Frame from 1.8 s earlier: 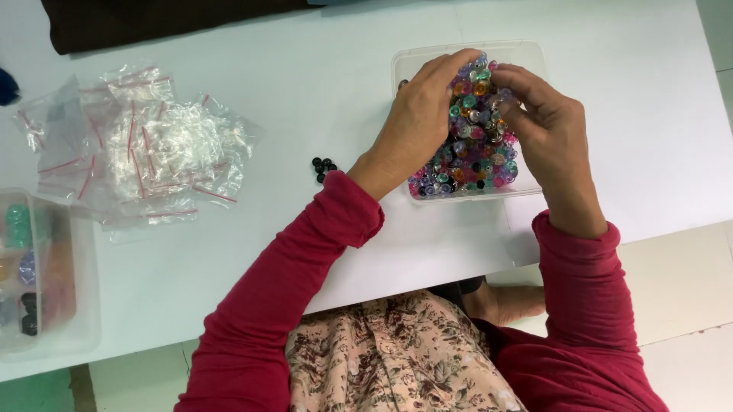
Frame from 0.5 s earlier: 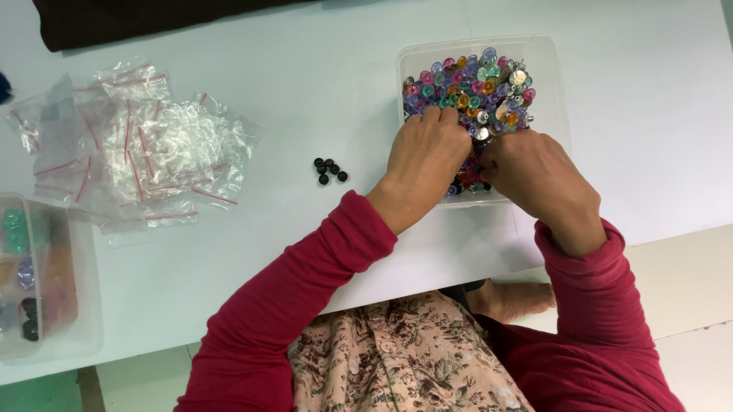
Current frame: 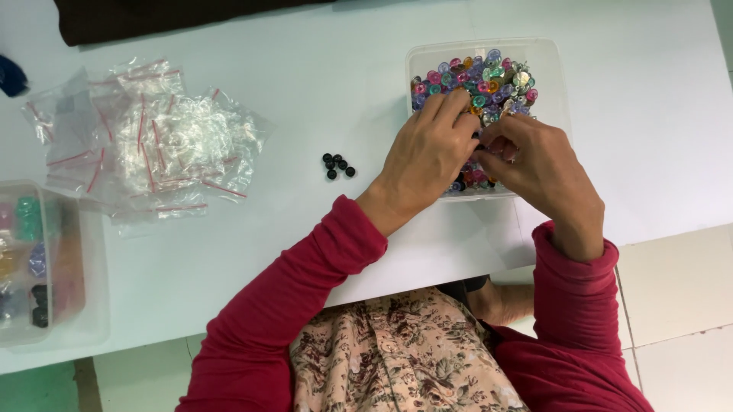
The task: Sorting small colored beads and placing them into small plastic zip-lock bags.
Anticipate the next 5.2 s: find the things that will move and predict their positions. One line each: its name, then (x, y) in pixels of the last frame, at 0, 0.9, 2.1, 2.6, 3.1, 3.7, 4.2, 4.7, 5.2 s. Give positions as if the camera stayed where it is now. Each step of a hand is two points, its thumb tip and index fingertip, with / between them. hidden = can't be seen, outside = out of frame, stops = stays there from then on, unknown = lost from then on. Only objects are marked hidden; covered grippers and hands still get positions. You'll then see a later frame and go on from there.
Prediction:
left hand: (469, 135)/(466, 129) (332, 194)/(331, 176) (431, 157)/(432, 163) (431, 159)/(431, 163) (416, 154)/(434, 171) (432, 148)/(445, 162) (459, 130)/(456, 120) (329, 208)/(326, 196) (329, 194)/(326, 180)
right hand: (476, 159)/(484, 145) (345, 187)/(343, 175) (487, 155)/(473, 155) (488, 157)/(475, 155) (476, 178)/(463, 172) (468, 177)/(463, 176) (460, 162)/(460, 148) (341, 208)/(338, 199) (350, 186)/(348, 174)

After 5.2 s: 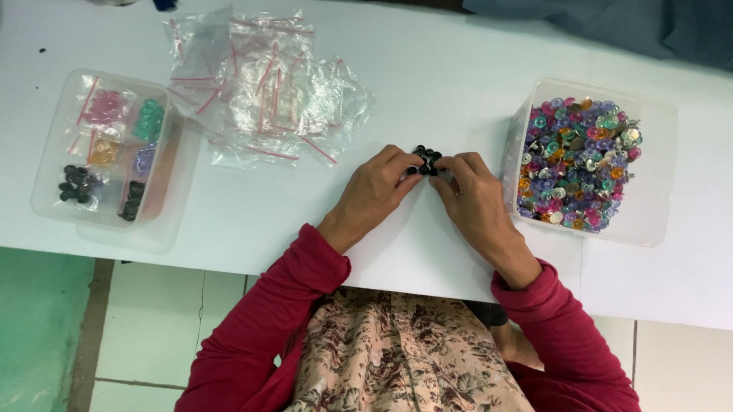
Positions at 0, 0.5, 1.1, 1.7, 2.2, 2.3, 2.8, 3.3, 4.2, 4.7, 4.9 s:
small clear zip-lock bag with red seal: hidden hidden (323, 138) (352, 88) (423, 117) (421, 113) (412, 123) (411, 127) (395, 111) (393, 120) (395, 123)
left hand: (418, 177)/(419, 163) (321, 136)/(321, 127) (273, 125)/(271, 119) (354, 83)/(358, 71) (416, 121)/(411, 122) (415, 120)/(407, 123) (410, 117)/(399, 122) (409, 111)/(396, 128) (415, 136)/(410, 88) (412, 143)/(405, 98) (412, 146)/(405, 102)
right hand: (437, 176)/(440, 165) (369, 143)/(370, 137) (321, 116)/(324, 114) (389, 126)/(390, 123) (432, 124)/(434, 108) (430, 123)/(433, 109) (409, 137)/(419, 127) (404, 137)/(415, 137) (438, 119)/(430, 111) (414, 155)/(416, 145) (414, 157)/(418, 148)

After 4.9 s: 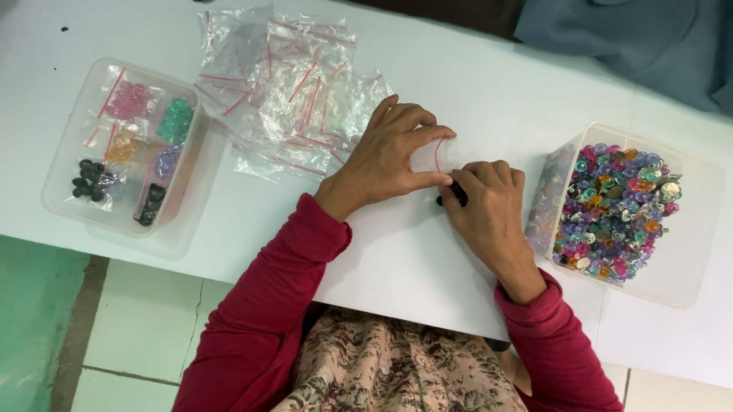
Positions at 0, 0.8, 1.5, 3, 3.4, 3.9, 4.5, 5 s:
small clear zip-lock bag with red seal: (435, 156) (441, 169) (440, 148) (438, 136) (440, 158) (438, 155) (446, 162) (440, 138)
left hand: (451, 182)/(448, 136) (459, 197)/(460, 149) (461, 176)/(463, 121) (462, 163)/(464, 113) (455, 184)/(456, 140) (454, 183)/(455, 137) (465, 195)/(468, 144) (462, 162)/(461, 113)
right hand: (447, 189)/(453, 180) (463, 170)/(463, 157) (458, 191)/(458, 181) (444, 207)/(440, 191) (449, 193)/(444, 189) (447, 188)/(439, 186) (485, 166)/(479, 155) (475, 207)/(471, 179)

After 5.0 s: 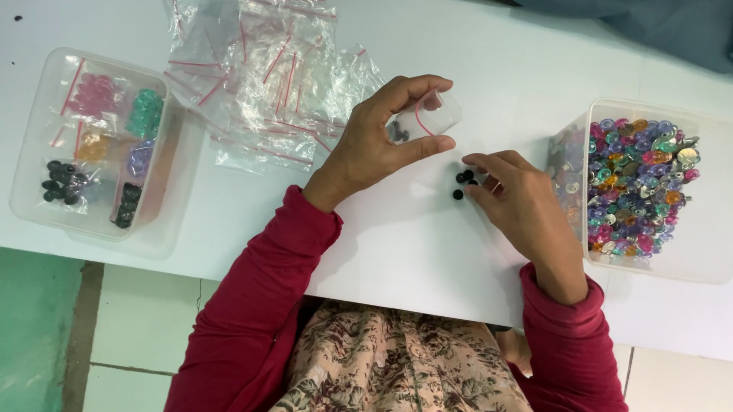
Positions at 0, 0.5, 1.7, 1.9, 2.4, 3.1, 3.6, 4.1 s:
small clear zip-lock bag with red seal: (424, 118) (444, 158) (441, 155) (442, 155) (452, 153) (466, 146) (483, 135) (486, 131)
bunch of black beads: (465, 182) (491, 161) (479, 166) (452, 152) (424, 166) (435, 150) (451, 155) (454, 153)
left hand: (450, 144)/(446, 88) (455, 183)/(463, 133) (453, 177)/(459, 129) (462, 180)/(465, 130) (474, 197)/(473, 120) (450, 165)/(464, 142) (455, 159)/(465, 124) (460, 148)/(460, 145)
right hand: (468, 191)/(464, 160) (479, 170)/(474, 154) (472, 173)/(466, 159) (467, 165)/(466, 147) (472, 160)/(474, 153) (476, 156)/(517, 107) (466, 148)/(483, 123) (464, 146)/(467, 143)

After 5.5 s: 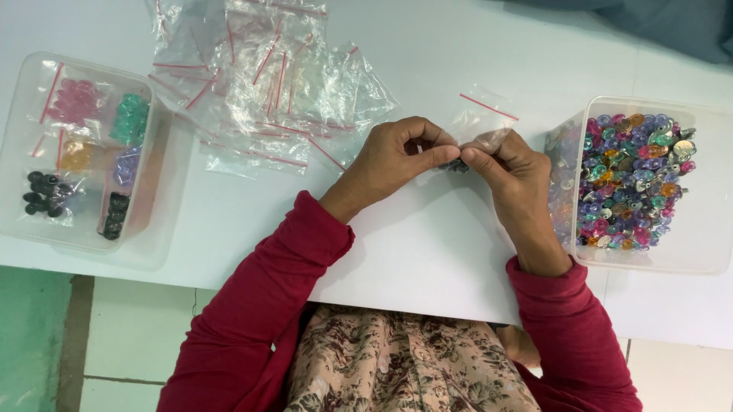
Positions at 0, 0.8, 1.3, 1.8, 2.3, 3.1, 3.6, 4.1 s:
small clear zip-lock bag with red seal: (475, 129) (475, 132) (462, 134) (471, 152) (466, 146) (465, 143) (459, 145) (457, 142)
bunch of black beads: (456, 164) (455, 164) (459, 175) (463, 185) (460, 173) (455, 172) (448, 174) (445, 170)
left hand: (457, 157)/(451, 152) (454, 154)/(449, 152) (456, 169)/(449, 159) (462, 180)/(458, 174) (457, 166)/(458, 159) (463, 160)/(460, 143) (457, 151)/(455, 142) (453, 146)/(452, 144)
right hand: (462, 146)/(462, 150) (458, 149)/(464, 146) (453, 153)/(457, 147) (473, 145)/(477, 138) (474, 142)/(474, 133) (472, 141)/(470, 140) (463, 146)/(462, 147) (457, 148)/(461, 139)

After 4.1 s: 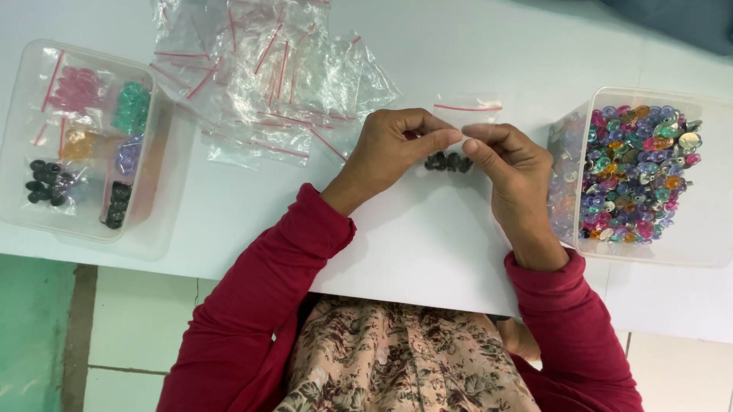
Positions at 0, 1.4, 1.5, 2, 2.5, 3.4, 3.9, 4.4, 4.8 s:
small clear zip-lock bag with red seal: (462, 133) (475, 143) (475, 140) (481, 152) (476, 146) (461, 137) (464, 140) (466, 142) (471, 147)
bunch of black beads: (449, 161) (463, 171) (463, 173) (465, 180) (464, 170) (443, 155) (446, 155) (449, 157) (460, 159)
left hand: (458, 137)/(456, 135) (472, 171)/(467, 166) (473, 172)/(467, 167) (471, 177)/(462, 176) (473, 166)/(467, 140) (449, 119)/(446, 113) (453, 123)/(449, 124) (455, 127)/(452, 128) (466, 144)/(465, 143)
right hand: (462, 139)/(466, 131) (477, 140)/(477, 139) (462, 149)/(463, 146) (467, 153)/(471, 146) (470, 144)/(477, 140) (492, 127)/(495, 124) (494, 129)/(495, 130) (495, 134)/(497, 135) (476, 141)/(478, 133)

